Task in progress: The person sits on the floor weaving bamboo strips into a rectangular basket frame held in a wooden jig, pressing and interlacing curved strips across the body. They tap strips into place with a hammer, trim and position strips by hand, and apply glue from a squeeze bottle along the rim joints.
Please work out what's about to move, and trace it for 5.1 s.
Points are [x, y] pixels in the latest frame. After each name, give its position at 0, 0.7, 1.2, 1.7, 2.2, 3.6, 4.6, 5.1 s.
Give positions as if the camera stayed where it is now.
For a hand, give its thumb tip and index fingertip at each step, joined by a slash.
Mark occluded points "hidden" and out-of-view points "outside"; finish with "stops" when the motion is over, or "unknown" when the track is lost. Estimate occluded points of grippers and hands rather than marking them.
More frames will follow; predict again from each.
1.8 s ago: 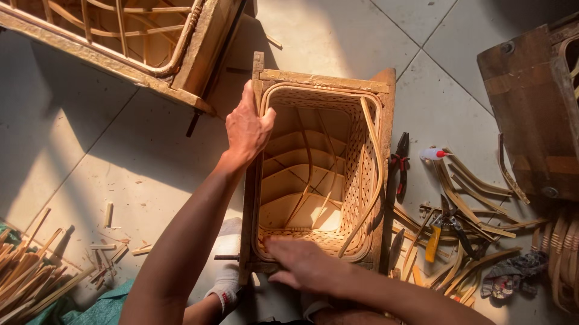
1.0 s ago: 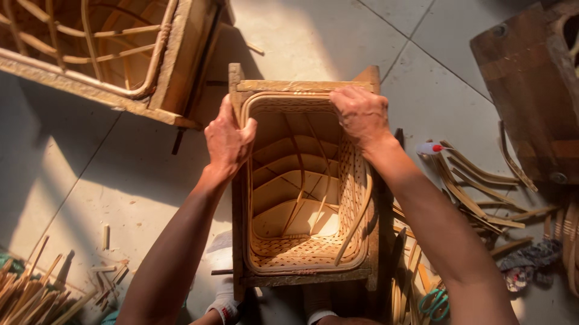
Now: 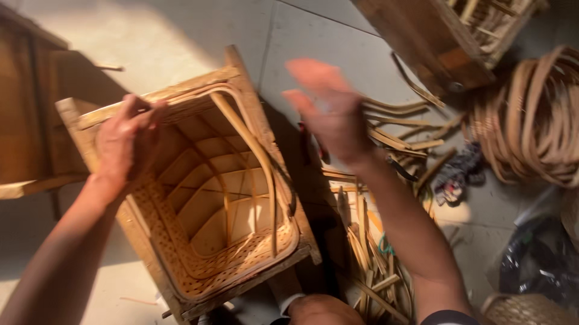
wooden jig with woven basket: [194, 185] [196, 199] [191, 199] [196, 194] [196, 193] [202, 191] stops
yellow-handled pruning shears: [372, 163] [372, 163] [435, 212] [258, 228] [203, 179] [184, 143] [386, 172] [377, 168]
long curved bamboo strip: [264, 162] [264, 162] [264, 162] [264, 162] [264, 162] [264, 162] [264, 162] [258, 177]
left hand: [159, 115]/[167, 109] [157, 114]/[155, 115] [155, 117]/[156, 115] [150, 122]/[160, 103] [151, 123]/[157, 103] [159, 118]/[163, 97] [156, 107]/[177, 89] [166, 108]/[174, 88]
right hand: [292, 98]/[296, 70] [361, 185]/[397, 158] [439, 211]/[425, 210] [254, 236]/[248, 216] [203, 201]/[205, 183] [193, 162]/[200, 159] [374, 169]/[405, 150] [200, 113]/[201, 85]

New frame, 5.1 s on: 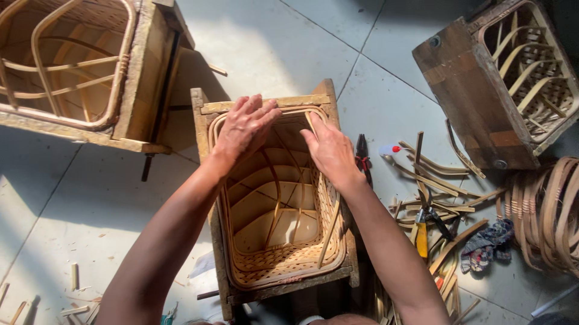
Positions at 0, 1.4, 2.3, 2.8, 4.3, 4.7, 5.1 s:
wooden jig with woven basket: [276, 194] [272, 197] [273, 191] [273, 190] [266, 194] stops
long curved bamboo strip: [338, 194] [395, 235] stops
left hand: [268, 118]/[282, 105] [263, 122]/[277, 109] [268, 137]/[276, 127] [269, 133]/[272, 127] [270, 121]/[280, 117] [268, 127]/[266, 130] [268, 126]/[267, 132]
right hand: [302, 130]/[309, 109] [288, 103]/[274, 114] [287, 116]/[283, 120] [286, 112]/[283, 116] [332, 190]/[336, 177] [338, 261]/[341, 259] [336, 265]/[338, 262]

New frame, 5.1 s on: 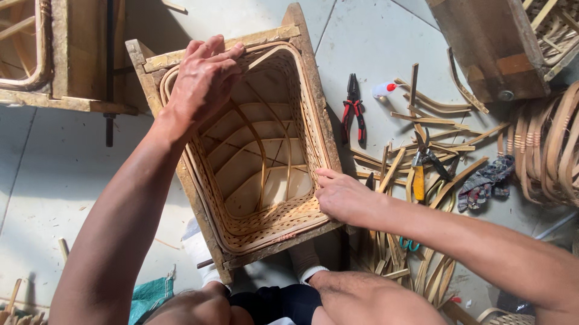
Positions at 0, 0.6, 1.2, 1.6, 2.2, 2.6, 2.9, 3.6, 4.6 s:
ball-peen hammer: hidden hidden [409, 231] [317, 250] [365, 248] [376, 197] [346, 200] [279, 219] [347, 91]
left hand: [239, 68]/[239, 75] [234, 70]/[230, 72] [236, 66]/[237, 66] [237, 68]/[239, 66] [236, 65]/[237, 66] [239, 62]/[238, 63] [240, 65]/[240, 62] [246, 66]/[244, 65] [233, 70]/[239, 61]
right hand: [327, 213]/[330, 210] [355, 231]/[360, 214] [397, 245]/[394, 237] [314, 264]/[306, 239] [363, 250]/[357, 229] [370, 209]/[373, 193] [338, 209]/[340, 192] [271, 231]/[264, 222] [330, 78]/[328, 70]

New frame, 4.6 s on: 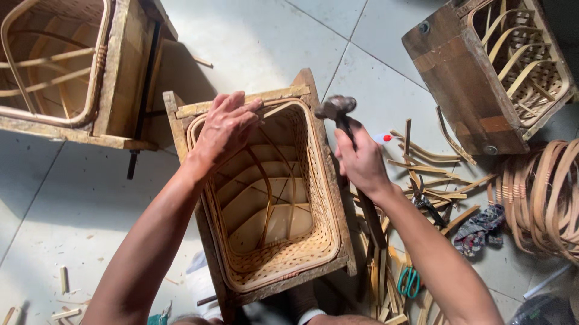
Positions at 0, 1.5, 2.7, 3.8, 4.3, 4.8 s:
wooden jig with woven basket: [262, 191] [261, 193] [260, 198] [252, 197] [246, 193] [247, 191]
ball-peen hammer: [351, 144] [354, 169] stops
left hand: [251, 120]/[257, 113] [248, 125]/[254, 116] [245, 125]/[247, 120] [242, 125]/[253, 108] [235, 124]/[245, 111] [234, 126]/[241, 114]
right hand: [336, 134]/[335, 126] [215, 206]/[217, 199] [255, 160]/[250, 157] [298, 156]/[279, 148] [445, 114]/[449, 107] [422, 132]/[416, 131]

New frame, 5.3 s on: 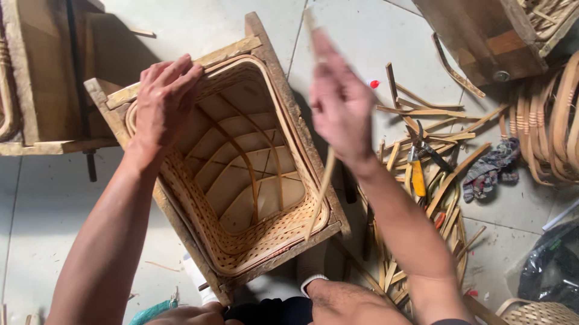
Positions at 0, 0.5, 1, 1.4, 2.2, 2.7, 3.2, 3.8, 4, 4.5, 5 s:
wooden jig with woven basket: [224, 162] [222, 163] [226, 162] [234, 165] [235, 166] [248, 168] [226, 165] [216, 170] [213, 170] [231, 171] [234, 169]
wooden jig with cross-braced basket: [45, 77] [45, 77] [45, 77] [45, 77] [45, 77] outside outside outside stops
ball-peen hammer: [339, 119] [339, 119] [339, 119] [339, 119] [339, 119] [339, 119] [339, 119] [341, 111] [370, 98] [182, 211] [175, 203]
long curved bamboo strip: [329, 131] [298, 145] [292, 143] [283, 143] [284, 155] [186, 144] stops
left hand: [198, 85]/[199, 68] [198, 84]/[201, 70] [198, 83]/[202, 66] [193, 92]/[209, 57] [189, 91]/[210, 60] outside unknown
right hand: [320, 72]/[318, 36] [272, 80]/[271, 58] [260, 86]/[257, 63] [239, 95]/[234, 75] [234, 109]/[232, 82] [343, 238]/[355, 199] [343, 228]/[350, 205] [335, 118]/[344, 112] [364, 108]/[367, 109] [188, 188]/[171, 210] [168, 186]/[164, 207]

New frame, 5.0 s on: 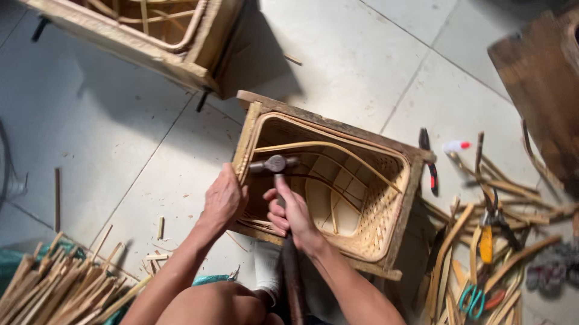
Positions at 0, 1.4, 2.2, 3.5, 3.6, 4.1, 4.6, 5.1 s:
wooden jig with woven basket: [324, 185] [320, 184] [296, 192] [290, 187] [290, 188] [286, 187] [289, 188] [294, 177]
ball-peen hammer: [281, 194] [287, 115] [454, 180] [424, 297] [435, 289] [420, 266] [449, 260] [449, 260]
red and black pliers: [428, 161] [428, 161] [428, 161] [428, 161] [428, 161] [428, 161] [434, 159] [439, 237]
left hand: [248, 183]/[230, 170] [253, 166]/[241, 162] [376, 157]/[363, 126] [296, 259]/[305, 230] [304, 263]/[310, 232] [377, 248]/[367, 244] [362, 258]/[362, 253] [361, 262]/[357, 254]
right hand: [281, 179]/[268, 195] [291, 127]/[289, 128] [423, 179]/[411, 180] [401, 299]/[403, 276] [410, 287]/[414, 272] [392, 263]/[403, 251] [411, 171]/[443, 151] [476, 250]/[457, 231]

